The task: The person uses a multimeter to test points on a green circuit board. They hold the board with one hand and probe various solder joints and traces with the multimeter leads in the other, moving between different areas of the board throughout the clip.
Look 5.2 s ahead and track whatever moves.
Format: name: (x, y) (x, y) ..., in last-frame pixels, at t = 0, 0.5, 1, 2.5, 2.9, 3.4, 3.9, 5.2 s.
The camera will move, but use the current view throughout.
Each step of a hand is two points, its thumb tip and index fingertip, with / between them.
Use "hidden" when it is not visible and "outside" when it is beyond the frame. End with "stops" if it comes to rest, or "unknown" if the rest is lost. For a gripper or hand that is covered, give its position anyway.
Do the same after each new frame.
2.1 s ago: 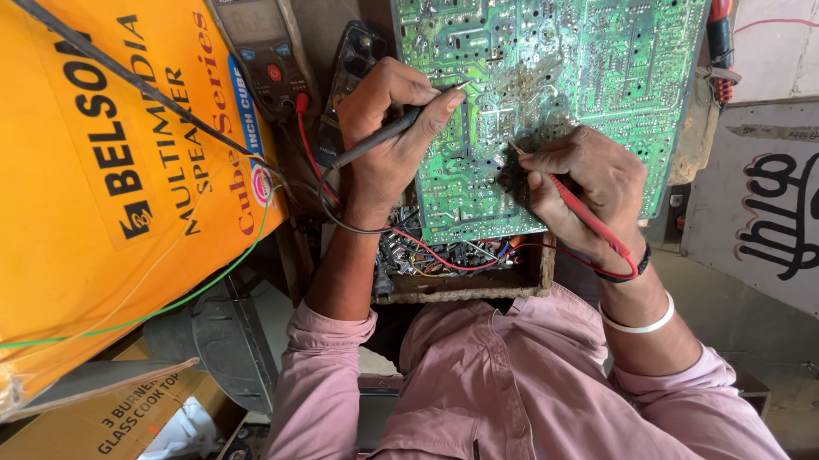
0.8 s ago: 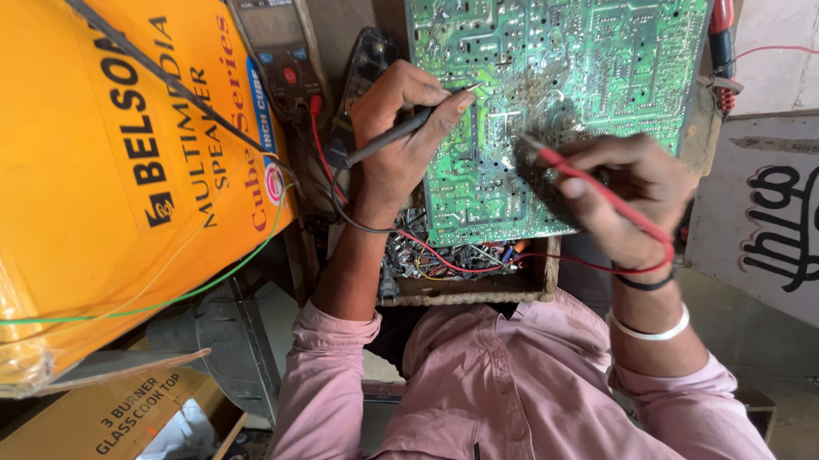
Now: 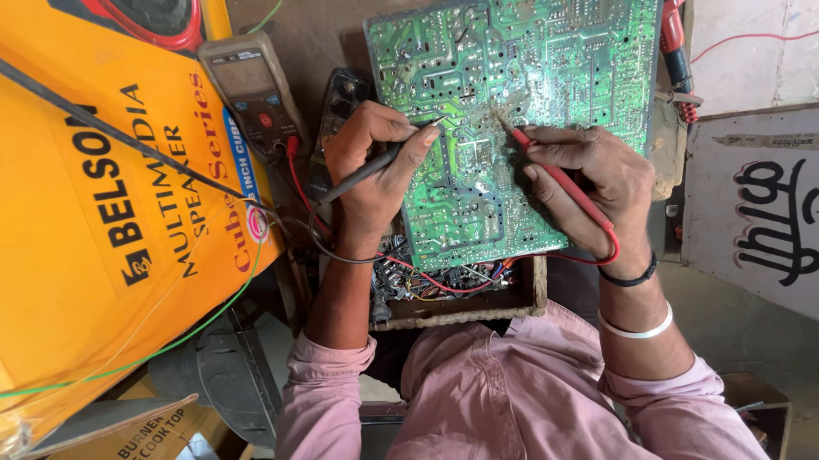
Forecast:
right hand: (527, 170)/(540, 154) (535, 160)/(550, 148) (530, 163)/(546, 154) (534, 159)/(548, 149) (527, 163)/(543, 156) (530, 161)/(543, 153) (537, 150)/(550, 144) (519, 161)/(532, 149)

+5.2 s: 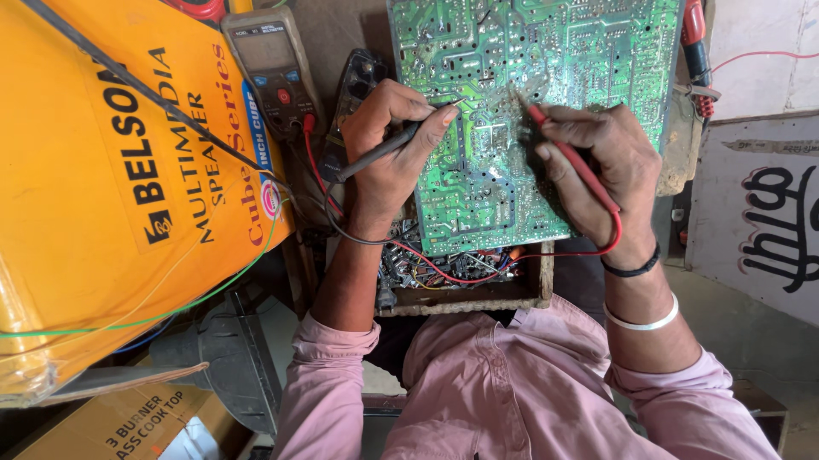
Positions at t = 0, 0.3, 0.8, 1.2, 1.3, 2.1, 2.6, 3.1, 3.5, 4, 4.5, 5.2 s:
red multimeter probe: (571, 156) (571, 152) (568, 152) (618, 180) (608, 184) (603, 184) (622, 172) (571, 209) (535, 217) (653, 191) (602, 199) (594, 196)
black multimeter probe: (393, 143) (394, 143) (393, 143) (391, 144) (392, 144) (392, 146) (393, 146) (340, 175) (313, 200) (390, 128) (400, 148) (393, 154)
left hand: (453, 115)/(423, 120) (456, 114)/(424, 121) (454, 116)/(424, 121) (452, 116)/(424, 122) (452, 115)/(424, 123) (451, 117)/(424, 123) (452, 120)/(423, 123) (400, 137)/(371, 138) (363, 161)/(332, 171) (456, 97)/(431, 98) (459, 122)/(431, 125) (451, 125)/(424, 130)
right hand: (539, 148)/(552, 135) (543, 142)/(556, 133) (541, 147)/(551, 133) (581, 145)/(581, 131) (570, 155)/(564, 148) (570, 156)/(559, 151) (580, 148)/(583, 130) (521, 201)/(520, 186) (496, 219)/(492, 196) (598, 173)/(587, 161) (546, 183)/(549, 175) (532, 179)/(541, 173)

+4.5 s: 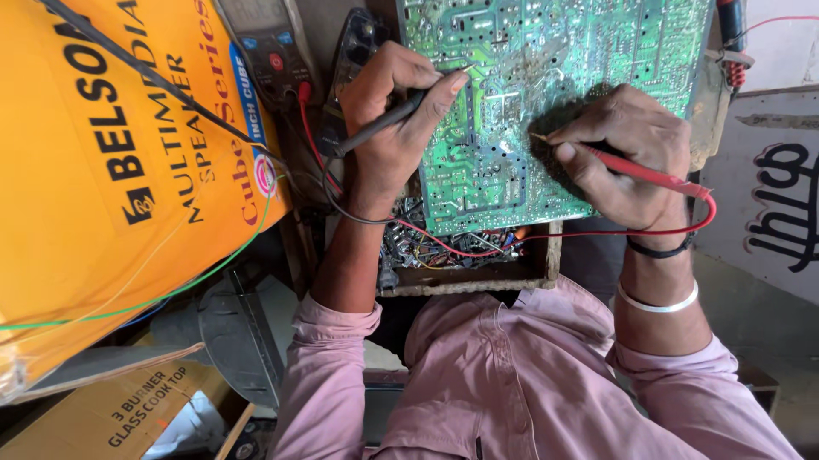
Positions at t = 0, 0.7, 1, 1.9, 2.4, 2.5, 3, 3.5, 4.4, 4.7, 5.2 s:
red multimeter probe: (623, 165) (614, 161) (614, 160) (602, 165) (586, 175) (592, 176) (591, 169) (609, 159) (600, 152) stops
right hand: (559, 149)/(563, 140) (544, 145)/(555, 138) (544, 145)/(549, 135) (536, 148)/(541, 133) (529, 151)/(535, 136) (529, 151)/(533, 135) (528, 152)/(534, 134) (543, 133)/(554, 124) (536, 125)/(546, 118) stops

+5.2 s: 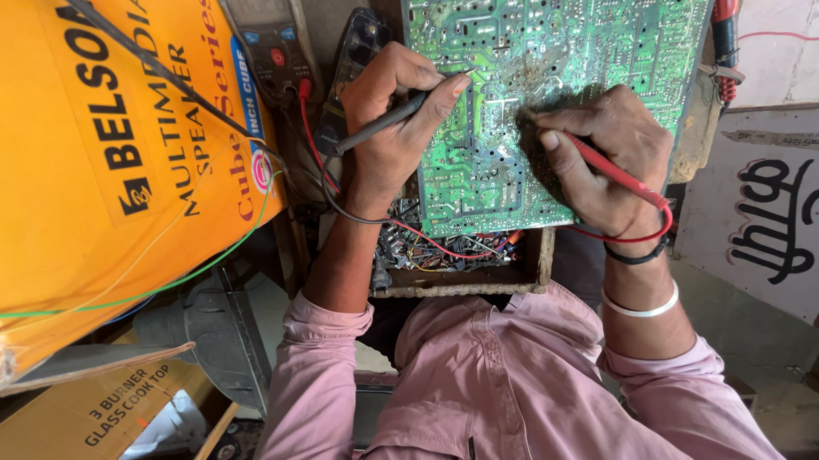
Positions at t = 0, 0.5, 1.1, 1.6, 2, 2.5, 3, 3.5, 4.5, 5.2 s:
red multimeter probe: (601, 162) (599, 163) (596, 162) (603, 166) (587, 174) (586, 170) (590, 162) (592, 163) (599, 168) (621, 173)
right hand: (539, 135)/(547, 127) (537, 139)/(544, 125) (537, 137)/(540, 125) (538, 141)/(544, 128) (528, 147)/(537, 135) (527, 144)/(532, 132) (533, 139)/(540, 130) (534, 141)/(540, 128) (534, 147)/(535, 134) (558, 149)/(558, 141)

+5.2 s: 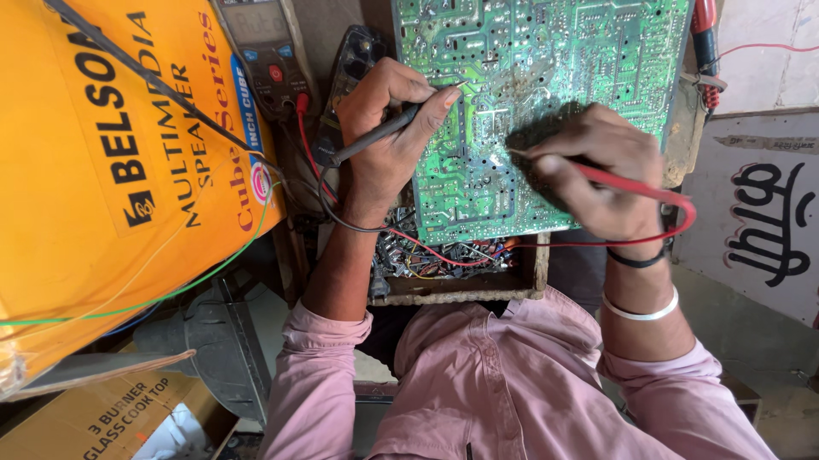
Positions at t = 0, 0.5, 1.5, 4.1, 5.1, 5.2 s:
red multimeter probe: (607, 179) (636, 257) (642, 201) (646, 185) (668, 196) (664, 193)
black multimeter probe: (390, 126) (395, 124) (392, 120) hidden (345, 101) (335, 110)
left hand: (453, 99)/(427, 102) (459, 90)/(425, 98) (459, 87)/(418, 96) (467, 47)/(436, 66) (405, 67)/(372, 74) (394, 75)/(363, 83)
right hand: (545, 157)/(546, 150) (598, 223)/(615, 206) (609, 155)/(611, 147) (625, 168)/(626, 151) (628, 153)/(632, 145) (626, 147)/(629, 142)

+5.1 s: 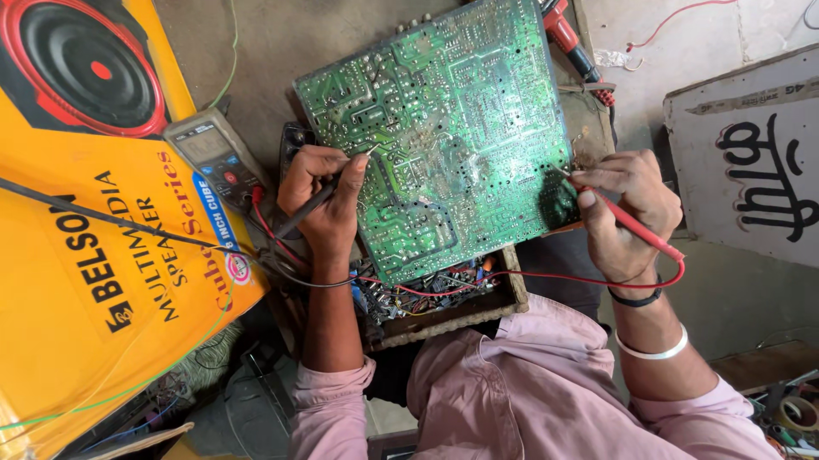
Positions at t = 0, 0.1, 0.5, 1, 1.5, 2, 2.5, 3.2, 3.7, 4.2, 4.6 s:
red multimeter probe: (624, 217) (619, 216) (705, 294) (726, 312) (747, 330) (492, 253) (490, 255) (495, 255) (497, 255) (496, 255) (502, 251)
black multimeter probe: (320, 197) (313, 206) (330, 216) stops
left hand: (363, 158)/(339, 169) (356, 166)/(333, 177) (379, 178)/(352, 188) (377, 174)/(349, 185) (373, 174)/(347, 188) (373, 180)/(353, 188) stops
right hand: (576, 186)/(580, 177) (571, 182)/(576, 175) (698, 218)/(712, 195) unknown

